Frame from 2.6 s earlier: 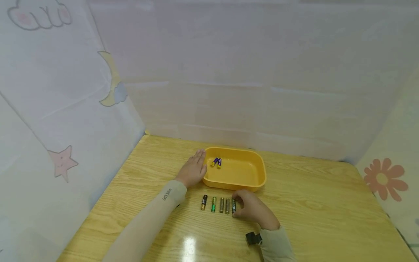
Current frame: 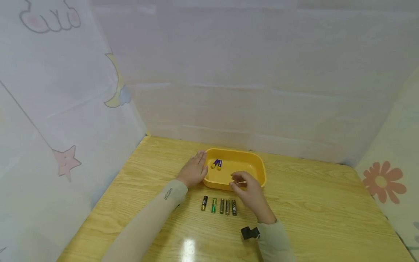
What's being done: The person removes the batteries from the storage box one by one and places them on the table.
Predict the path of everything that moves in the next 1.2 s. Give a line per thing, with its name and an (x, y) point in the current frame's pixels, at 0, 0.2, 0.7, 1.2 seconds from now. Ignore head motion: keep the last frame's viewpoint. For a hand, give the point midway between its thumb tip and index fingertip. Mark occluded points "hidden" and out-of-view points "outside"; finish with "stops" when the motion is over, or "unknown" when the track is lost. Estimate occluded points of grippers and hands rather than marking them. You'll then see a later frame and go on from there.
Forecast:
right hand: (234, 181) (232, 175) (227, 167) (224, 162)

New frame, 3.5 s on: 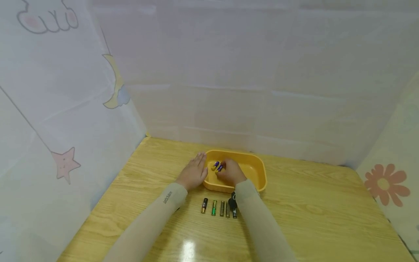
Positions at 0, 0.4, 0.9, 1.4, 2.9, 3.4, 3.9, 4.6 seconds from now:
blue and yellow battery: (219, 169) (220, 168) (219, 166) (220, 169) (230, 180) (234, 187) (238, 196) (242, 205)
right hand: (223, 171) (223, 169) (222, 168) (223, 169) (234, 181) (239, 189) (243, 198) (246, 206)

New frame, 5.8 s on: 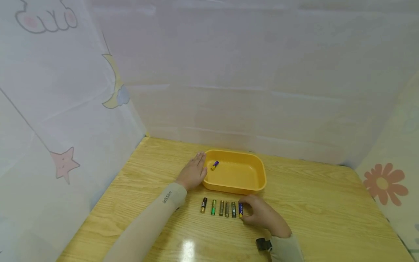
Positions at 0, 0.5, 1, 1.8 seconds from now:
right hand: (245, 212) (245, 212) (246, 213) (247, 203)

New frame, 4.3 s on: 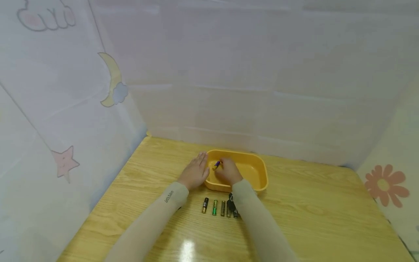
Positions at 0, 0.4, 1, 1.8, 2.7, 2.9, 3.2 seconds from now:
right hand: (222, 167) (221, 167) (218, 169) (219, 171) (217, 171) (217, 171) (217, 174)

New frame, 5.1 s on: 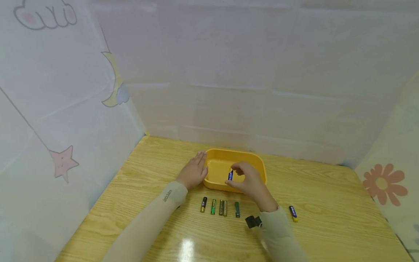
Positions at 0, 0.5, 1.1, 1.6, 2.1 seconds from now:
blue and yellow battery: (293, 213) (293, 213) (293, 213) (293, 213) (326, 213)
blue and yellow battery: (230, 175) (244, 195) (250, 208) (249, 211) (249, 211)
right hand: (233, 176) (247, 196) (252, 210) (254, 212) (329, 209)

